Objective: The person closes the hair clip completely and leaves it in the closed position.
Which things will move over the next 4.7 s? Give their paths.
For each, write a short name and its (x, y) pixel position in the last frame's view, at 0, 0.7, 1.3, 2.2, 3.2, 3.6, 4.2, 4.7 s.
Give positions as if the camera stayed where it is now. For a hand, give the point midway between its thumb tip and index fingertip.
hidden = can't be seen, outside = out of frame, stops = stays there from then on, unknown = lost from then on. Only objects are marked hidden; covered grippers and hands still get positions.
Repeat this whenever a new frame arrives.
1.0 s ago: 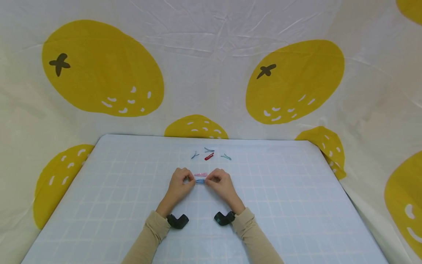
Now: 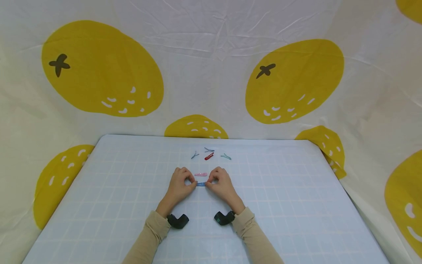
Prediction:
left hand: (193, 185) (193, 183) (192, 178) (196, 169) (219, 152) (222, 154) stops
right hand: (206, 185) (206, 184) (209, 178) (225, 164) (232, 152) (230, 156) (231, 159) (232, 156)

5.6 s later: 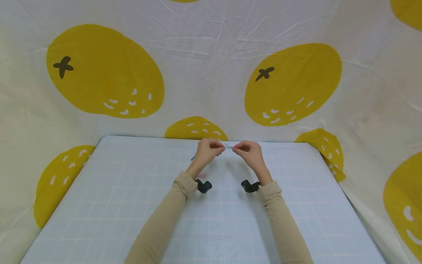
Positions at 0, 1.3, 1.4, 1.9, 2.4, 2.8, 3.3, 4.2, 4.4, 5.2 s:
mint green hair clip: (229, 147) (216, 176) (216, 177) (211, 185) (211, 192) (211, 194) (212, 194) (212, 195) stops
left hand: (224, 149) (211, 177) (210, 180) (206, 186) (205, 192) (206, 195) (207, 196) (207, 198) stops
right hand: (233, 149) (221, 175) (220, 177) (216, 185) (214, 191) (215, 195) (216, 195) (215, 197) stops

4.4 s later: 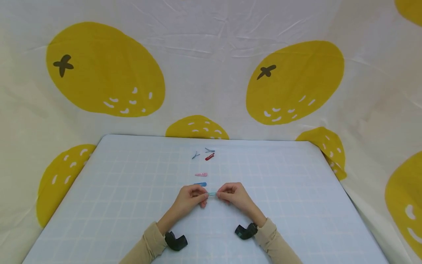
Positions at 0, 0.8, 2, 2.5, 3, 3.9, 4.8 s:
mint green hair clip: (212, 194) (211, 196) (211, 196) (212, 195) (211, 193) (205, 187) (200, 192)
left hand: (207, 197) (206, 198) (206, 199) (206, 197) (205, 195) (199, 189) (193, 193)
right hand: (216, 196) (216, 198) (216, 199) (215, 197) (215, 195) (210, 187) (205, 195)

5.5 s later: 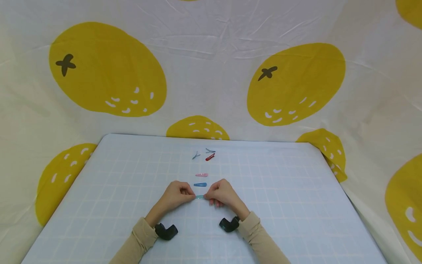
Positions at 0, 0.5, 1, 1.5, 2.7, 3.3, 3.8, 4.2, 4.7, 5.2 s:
left hand: (193, 198) (194, 196) (194, 197) (194, 197) (194, 198) (194, 198) (195, 196) (194, 191) (192, 181) (190, 166)
right hand: (205, 200) (204, 197) (204, 197) (204, 197) (204, 197) (205, 198) (206, 193) (208, 190) (209, 179) (211, 159)

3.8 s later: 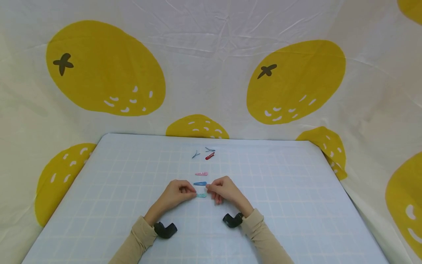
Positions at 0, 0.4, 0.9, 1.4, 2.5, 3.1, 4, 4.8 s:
left hand: (195, 195) (194, 190) (192, 181) (189, 165) (190, 158) (192, 159) (192, 154) (199, 156)
right hand: (206, 192) (208, 189) (209, 178) (211, 158) (195, 151) (197, 154) (198, 150) (207, 152)

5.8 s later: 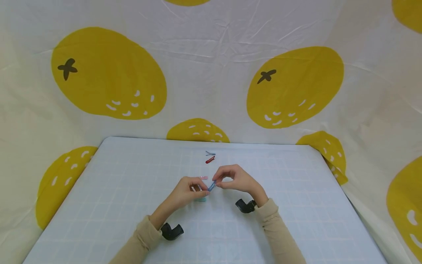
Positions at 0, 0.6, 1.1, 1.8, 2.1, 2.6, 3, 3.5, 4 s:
periwinkle blue hair clip: (212, 187) (209, 200) (210, 198) (210, 194) stops
right hand: (215, 184) (212, 197) (211, 201) (213, 203) (215, 199) stops

